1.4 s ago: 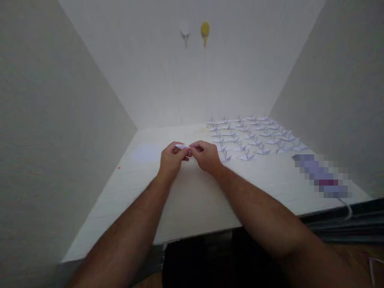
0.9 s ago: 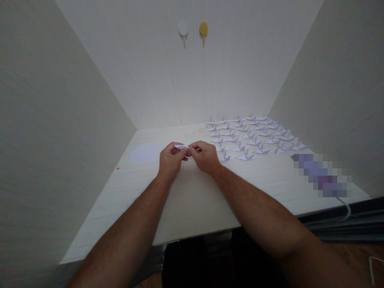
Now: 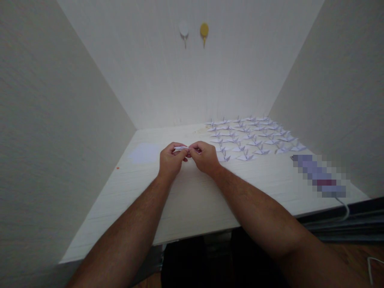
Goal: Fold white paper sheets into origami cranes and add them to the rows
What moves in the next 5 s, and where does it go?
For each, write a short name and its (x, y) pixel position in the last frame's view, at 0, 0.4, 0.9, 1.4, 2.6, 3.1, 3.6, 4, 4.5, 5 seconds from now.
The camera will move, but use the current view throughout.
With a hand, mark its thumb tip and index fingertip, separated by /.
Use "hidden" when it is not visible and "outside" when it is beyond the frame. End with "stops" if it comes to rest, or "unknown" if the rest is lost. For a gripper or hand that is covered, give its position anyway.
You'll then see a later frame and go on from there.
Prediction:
left hand: (189, 149)/(186, 148) (188, 149)/(185, 144) (189, 149)/(187, 149) (187, 148)/(184, 147) (188, 149)/(187, 148) (187, 148)/(185, 149) (188, 148)/(186, 152) (184, 148)/(182, 152) (179, 142)/(183, 148) (185, 149)/(182, 151)

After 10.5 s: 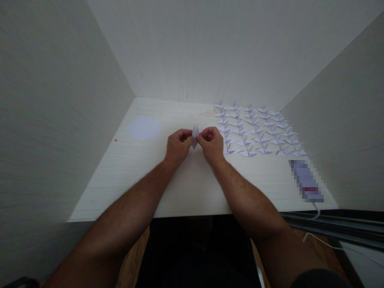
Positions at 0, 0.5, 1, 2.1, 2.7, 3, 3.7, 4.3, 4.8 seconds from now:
partly folded white paper crane: (196, 137) (194, 137) (195, 137) (195, 138) (192, 135) (188, 133) (194, 135) stops
right hand: (197, 136)/(203, 133) (195, 136)/(199, 134) (197, 136)/(198, 137) (197, 134)/(202, 132) (194, 138)/(196, 141) (192, 140)/(194, 139) (195, 136)/(201, 134) (195, 139)/(198, 138) (195, 140)/(198, 139)

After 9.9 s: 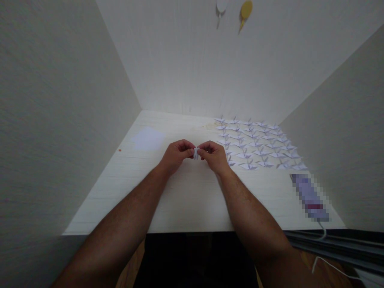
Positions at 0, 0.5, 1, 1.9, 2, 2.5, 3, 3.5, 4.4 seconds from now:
partly folded white paper crane: (196, 153) (196, 149) (196, 150) (197, 154) (197, 154) (194, 148) (193, 149) (192, 146) (194, 150)
left hand: (196, 151)/(193, 149) (197, 150)/(194, 150) (197, 149)/(194, 148) (199, 154)/(195, 153) (198, 153)/(193, 152) (194, 150)/(189, 146) (194, 150)/(191, 147) (188, 146)/(186, 141) (194, 148)/(191, 148)

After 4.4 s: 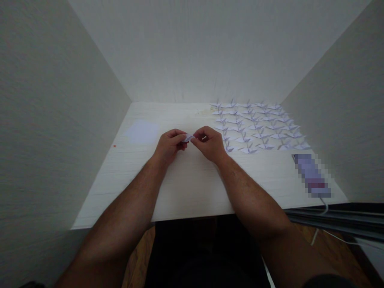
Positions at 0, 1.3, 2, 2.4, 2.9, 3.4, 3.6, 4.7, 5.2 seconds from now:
left hand: (187, 136)/(185, 136) (190, 141)/(186, 134) (191, 141)/(187, 132) (194, 140)/(185, 136) (195, 140)/(187, 137) (195, 141)/(188, 138) (194, 141)/(188, 138) (192, 144)/(186, 139) (189, 144)/(190, 140)

